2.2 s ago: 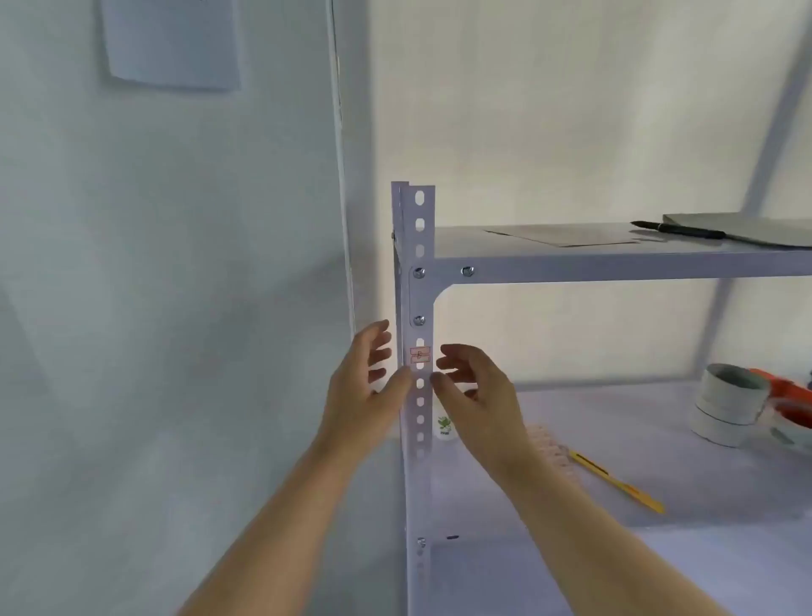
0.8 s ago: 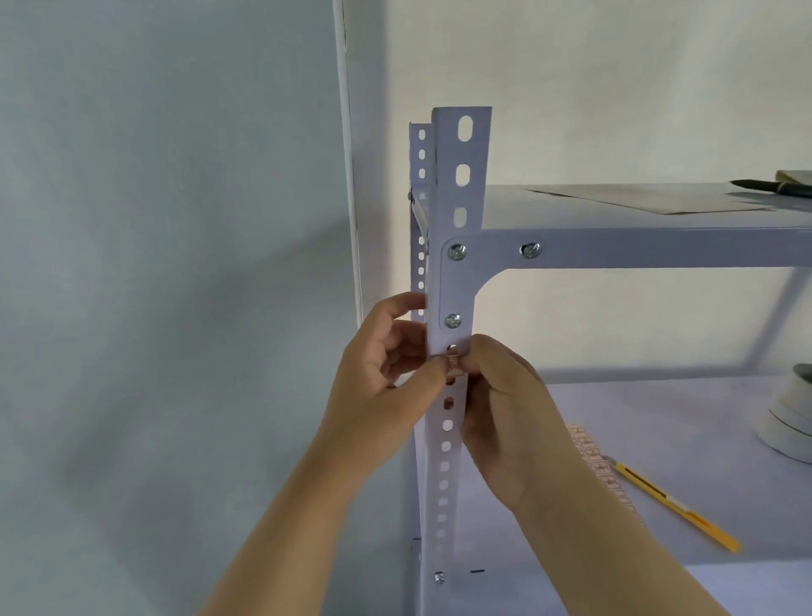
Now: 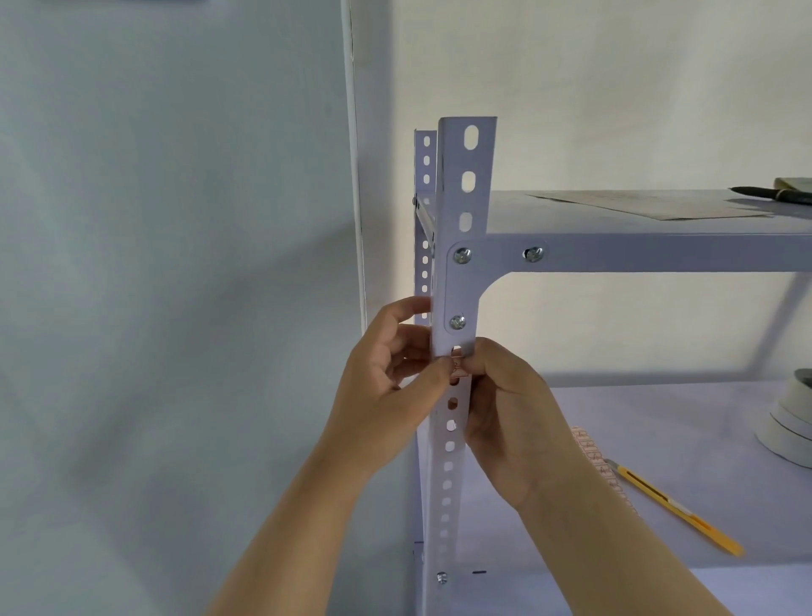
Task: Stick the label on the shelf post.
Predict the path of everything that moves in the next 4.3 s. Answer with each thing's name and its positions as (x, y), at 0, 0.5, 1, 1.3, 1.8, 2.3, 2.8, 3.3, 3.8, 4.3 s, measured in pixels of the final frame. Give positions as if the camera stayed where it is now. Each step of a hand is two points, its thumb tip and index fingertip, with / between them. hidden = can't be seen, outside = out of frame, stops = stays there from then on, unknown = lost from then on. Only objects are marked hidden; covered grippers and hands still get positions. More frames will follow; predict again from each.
left hand: (451, 358)/(445, 303) (457, 360)/(444, 304) (451, 360)/(443, 304) (457, 360)/(445, 307) (455, 361)/(446, 308) (450, 360)/(445, 311) (449, 360)/(443, 312) (451, 359)/(443, 311) (453, 360)/(445, 310) (440, 364)/(442, 359)
right hand: (460, 362)/(433, 365) (460, 365)/(423, 351) (458, 366)/(432, 367) (471, 379)/(476, 364) (473, 364)/(470, 356) (468, 371)/(473, 370) (467, 354)/(456, 373) (458, 373)/(477, 368) (482, 373)/(470, 372) (495, 378)/(492, 375)

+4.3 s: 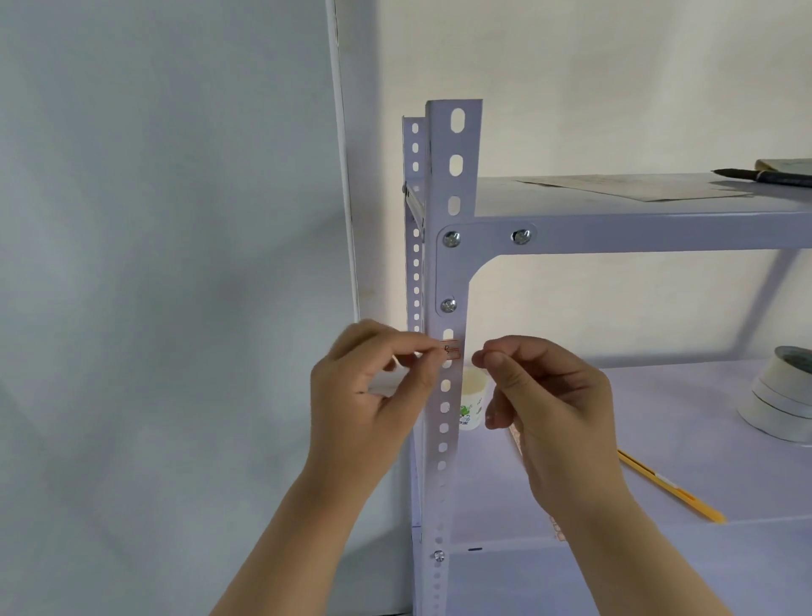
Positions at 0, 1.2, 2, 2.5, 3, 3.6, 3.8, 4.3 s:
left hand: (432, 347)/(434, 342) (413, 346)/(422, 346) stops
right hand: (486, 359)/(483, 356) (448, 344)/(441, 364) (448, 344)/(455, 350) (444, 346)/(440, 344) (445, 347)/(452, 345) (438, 347)/(448, 345) (438, 345)/(451, 346) (461, 352)/(456, 341)

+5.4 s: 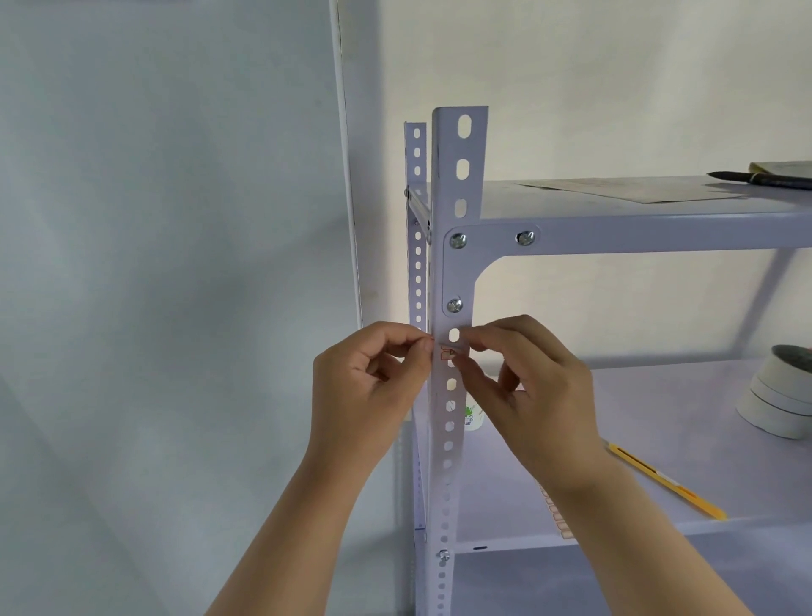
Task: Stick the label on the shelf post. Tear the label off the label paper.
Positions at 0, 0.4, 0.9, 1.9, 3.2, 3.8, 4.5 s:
small red-bordered label: (449, 352) (450, 354) (484, 355) (550, 359) (568, 354) (568, 350) (587, 367)
left hand: (420, 344)/(428, 348) (421, 346)/(428, 346) (434, 353)/(443, 349) (534, 353)/(544, 363) (553, 353)/(561, 357) (553, 354)/(570, 334) (567, 363)/(593, 358)
right hand: (464, 348)/(467, 338) (468, 358)/(460, 356) (496, 357)/(499, 365) (562, 364)/(562, 352) (570, 361)/(572, 349) (584, 351)/(566, 349) (597, 366)/(594, 367)

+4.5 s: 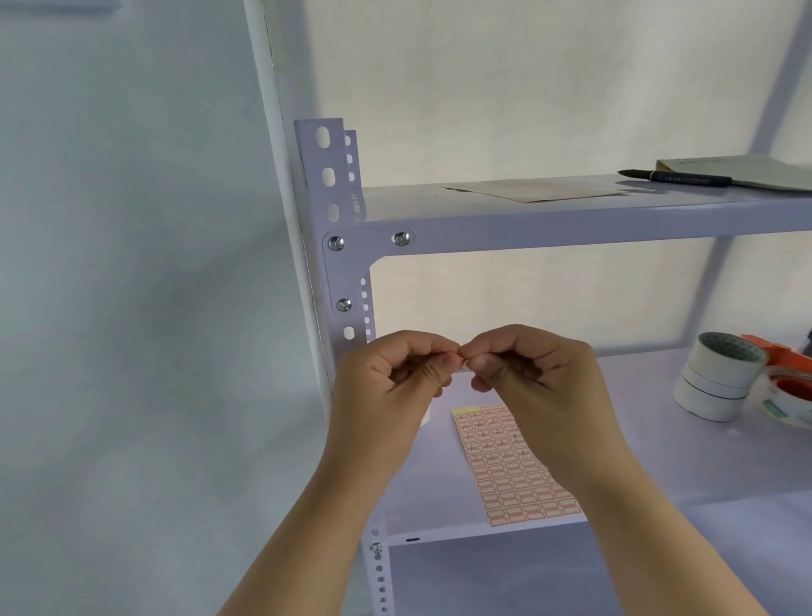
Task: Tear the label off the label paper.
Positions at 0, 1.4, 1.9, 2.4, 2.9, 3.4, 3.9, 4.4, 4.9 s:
small red-bordered label: (461, 357) (455, 361) (415, 373) hidden hidden hidden hidden hidden hidden
sheet of red-bordered labels: (507, 470) (507, 470) (507, 470) (507, 470) (507, 470) (513, 459) (520, 437) stops
left hand: (448, 354)/(461, 348) (467, 380)/(463, 370) (463, 405)/(458, 397) (468, 407)/(473, 401) (483, 415)/(486, 408) (489, 397)/(465, 376) (490, 359)/(498, 364) (490, 358)/(499, 355) (506, 352)/(504, 354)
right hand: (475, 356)/(461, 356) (462, 355)/(459, 359) (423, 365)/(415, 368) (475, 379)/(469, 379) (489, 421)/(489, 404) (499, 389)/(498, 386) (508, 361)/(513, 364) (494, 360)/(498, 363) (497, 357)/(500, 366)

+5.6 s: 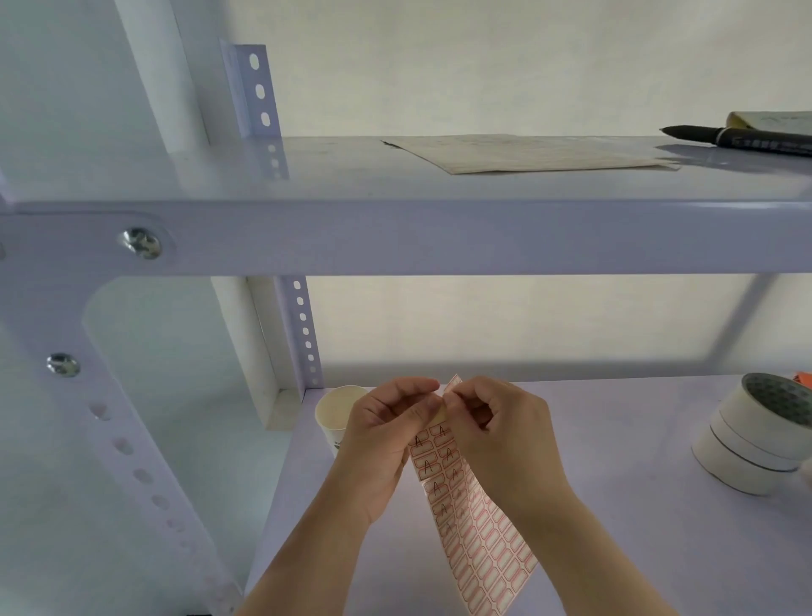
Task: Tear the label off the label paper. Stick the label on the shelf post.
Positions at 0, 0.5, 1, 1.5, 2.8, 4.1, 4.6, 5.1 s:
small red-bordered label: (448, 391) (459, 397) (471, 401) (473, 405) (424, 441) (225, 488) (104, 437) (90, 428)
sheet of red-bordered labels: (468, 511) (471, 509) (482, 503) (448, 521) (425, 574) stops
left hand: (435, 402)/(442, 390) (425, 400)/(428, 395) (429, 398)/(443, 395) (432, 416)/(444, 412) (417, 446)/(424, 433) (200, 489)/(206, 482) (91, 440)/(84, 438) (80, 431)/(69, 424)
right hand: (452, 398)/(445, 415) (464, 396)/(455, 410) (478, 396)/(473, 414) (478, 399)/(478, 417) (459, 451)/(450, 423) (265, 479)/(229, 515) (133, 434)/(103, 454) (113, 431)/(76, 454)

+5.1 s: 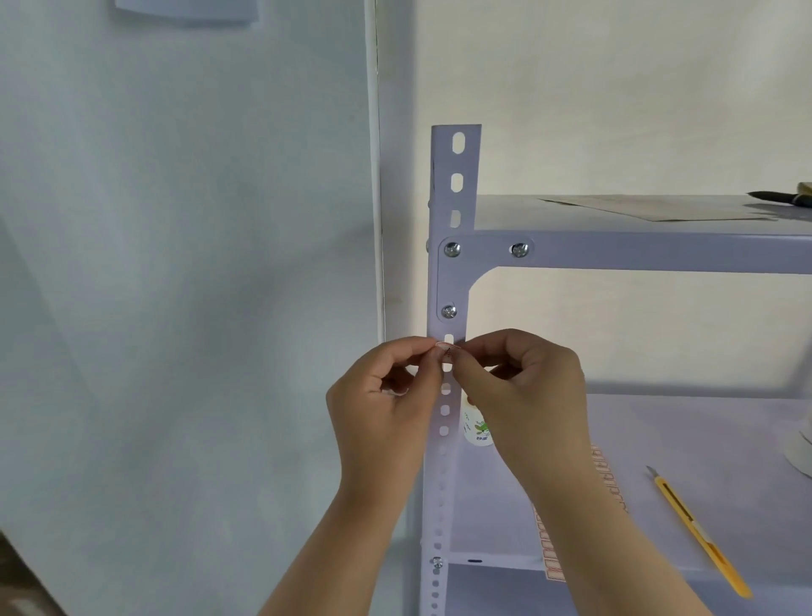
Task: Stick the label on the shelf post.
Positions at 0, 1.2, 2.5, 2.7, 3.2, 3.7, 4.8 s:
left hand: (430, 356)/(438, 348) (438, 348)/(440, 343) (439, 345)/(431, 319) (432, 339)/(431, 321) (428, 361)/(429, 313) (424, 362)/(425, 312) (437, 359)/(430, 317)
right hand: (457, 354)/(455, 359) (454, 347)/(456, 352) (455, 350)/(455, 360) (453, 341)/(457, 362) (462, 360)/(452, 354) (434, 347)/(457, 365) (454, 359)/(450, 361)

